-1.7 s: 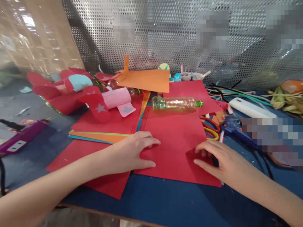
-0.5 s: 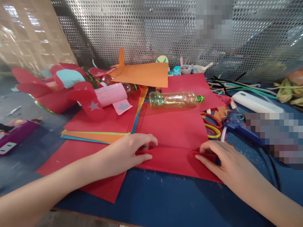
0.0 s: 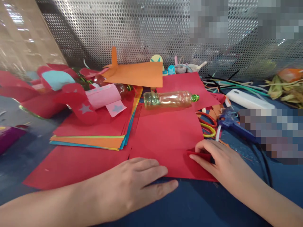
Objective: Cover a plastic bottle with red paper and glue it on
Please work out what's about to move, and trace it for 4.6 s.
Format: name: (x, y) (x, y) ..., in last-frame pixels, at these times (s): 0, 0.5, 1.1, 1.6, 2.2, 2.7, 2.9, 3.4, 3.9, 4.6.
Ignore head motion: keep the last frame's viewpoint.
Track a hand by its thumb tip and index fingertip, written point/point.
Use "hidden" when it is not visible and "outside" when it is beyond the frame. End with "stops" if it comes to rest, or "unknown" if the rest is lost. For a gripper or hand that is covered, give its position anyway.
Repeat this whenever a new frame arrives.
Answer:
left hand: (153, 186)/(175, 184) (163, 192)/(175, 178) (166, 195)/(177, 181) (168, 197)/(176, 181) (168, 196)/(177, 181) (168, 198)/(178, 181) (168, 198)/(177, 180) (151, 187)/(153, 186) (126, 175)/(113, 189) (158, 177)/(160, 177)
right hand: (194, 151)/(198, 155) (196, 149)/(199, 155) (198, 178)/(189, 175) (197, 187)/(183, 180) (230, 199)/(213, 186) (227, 205)/(211, 195) (202, 198)/(185, 183) (203, 196)/(186, 185) (205, 197)/(185, 185) (177, 184)/(175, 178)

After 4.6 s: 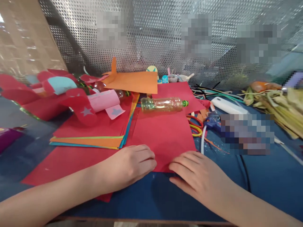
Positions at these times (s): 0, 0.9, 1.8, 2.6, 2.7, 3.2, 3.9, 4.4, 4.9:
red paper sheet: (162, 140) (164, 136) (166, 120) (169, 137) (176, 143) (174, 144) (155, 126) (167, 100) (163, 106)
left hand: (154, 169)/(156, 170) (137, 166)/(157, 168) (129, 119)/(120, 117) (135, 127)/(143, 151) (141, 139)/(148, 141) (142, 142)/(146, 120) (140, 123)/(137, 117) (121, 116)/(143, 133) (178, 134)/(171, 125)
right hand: (170, 173)/(168, 170) (175, 173)/(168, 169) (203, 115)/(204, 122) (216, 114)/(216, 122) (225, 118)/(233, 124) (224, 113)/(230, 106) (190, 124)/(181, 128) (206, 114)/(194, 116) (199, 116)/(189, 121)

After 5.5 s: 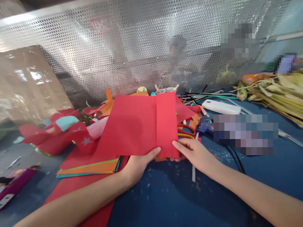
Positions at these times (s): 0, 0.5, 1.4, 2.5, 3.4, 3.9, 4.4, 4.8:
red paper sheet: (141, 126) (140, 126) (119, 123) (120, 123) (103, 118) (129, 122) (130, 131) (132, 129)
scissors with yellow and red handles: (185, 132) (185, 132) (185, 132) (177, 136) (188, 147) (195, 133) (197, 132) (202, 125)
left hand: (159, 145)/(155, 135) (158, 147)/(152, 138) (149, 138)/(143, 131) (146, 136)/(140, 129) (135, 125)/(130, 118) (152, 140)/(150, 131) (159, 152)/(162, 159) (161, 154)/(163, 163)
right hand: (169, 143)/(170, 153) (173, 138)/(167, 142) (190, 119)/(182, 123) (183, 136)/(182, 133) (181, 155)/(184, 152) (174, 148)/(181, 147) (173, 141)/(180, 136) (179, 132)/(184, 127)

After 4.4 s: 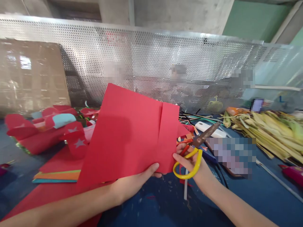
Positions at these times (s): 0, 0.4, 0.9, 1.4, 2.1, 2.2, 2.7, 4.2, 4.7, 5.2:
red paper sheet: (133, 139) (135, 137) (138, 141) (142, 138) (151, 146) (153, 145) (154, 150) (200, 165) (192, 175) (167, 122)
scissors with yellow and red handles: (194, 149) (198, 143) (208, 138) (205, 137) (202, 144) (205, 142) (214, 137) hidden hidden (186, 149)
left hand: (157, 163)/(158, 172) (159, 166)/(159, 176) (160, 173)/(158, 186) unknown
right hand: (173, 155)/(178, 151) (178, 147)/(182, 142) (187, 138)/(191, 135) (186, 139)/(189, 137) (182, 145)/(183, 141) (184, 143)/(186, 140) (194, 134)/(197, 133) unknown

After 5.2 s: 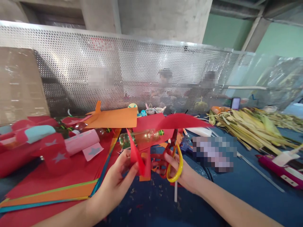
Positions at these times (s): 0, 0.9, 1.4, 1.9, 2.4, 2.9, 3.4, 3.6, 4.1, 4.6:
red paper sheet: (154, 126) (152, 150) (139, 160) (142, 137) (136, 152) (129, 162) (133, 162) (134, 162) (136, 160) (136, 153)
scissors with yellow and red handles: (174, 151) (173, 176) (165, 178) (170, 160) (168, 160) (163, 181) (163, 188) (163, 189) (166, 178) (171, 153)
left hand: (141, 166)/(143, 157) (149, 173)/(151, 162) unknown
right hand: (162, 155)/(157, 158) (152, 177)/(156, 167) (166, 176)/(160, 174) (167, 167)/(162, 158) (163, 167)/(161, 159) (166, 182)/(157, 178) (163, 185)/(156, 186) (165, 185)/(163, 189) (170, 172)/(168, 176) (175, 153)/(173, 151)

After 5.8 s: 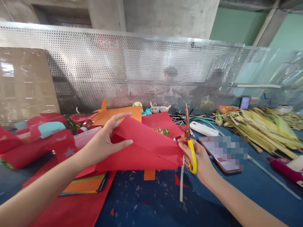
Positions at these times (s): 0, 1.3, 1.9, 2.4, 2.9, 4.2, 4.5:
red paper sheet: (140, 148) (132, 180) (136, 177) (139, 167) (147, 146) (137, 136) (136, 146)
scissors with yellow and red handles: (190, 142) (173, 162) (175, 159) (180, 145) (188, 143) (184, 149) (178, 159)
left hand: (130, 139)/(129, 115) (132, 138)/(131, 125) (133, 149)/(135, 125) (125, 134)/(131, 120) (153, 193)/(165, 162) (103, 143)/(110, 130) (95, 151)/(107, 135)
right hand: (178, 141)/(179, 143) (160, 180)/(166, 167) (164, 160)/(169, 155) (172, 153)/(171, 148) (176, 149)/(175, 142) (169, 157)/(172, 140) (164, 171)/(171, 160)

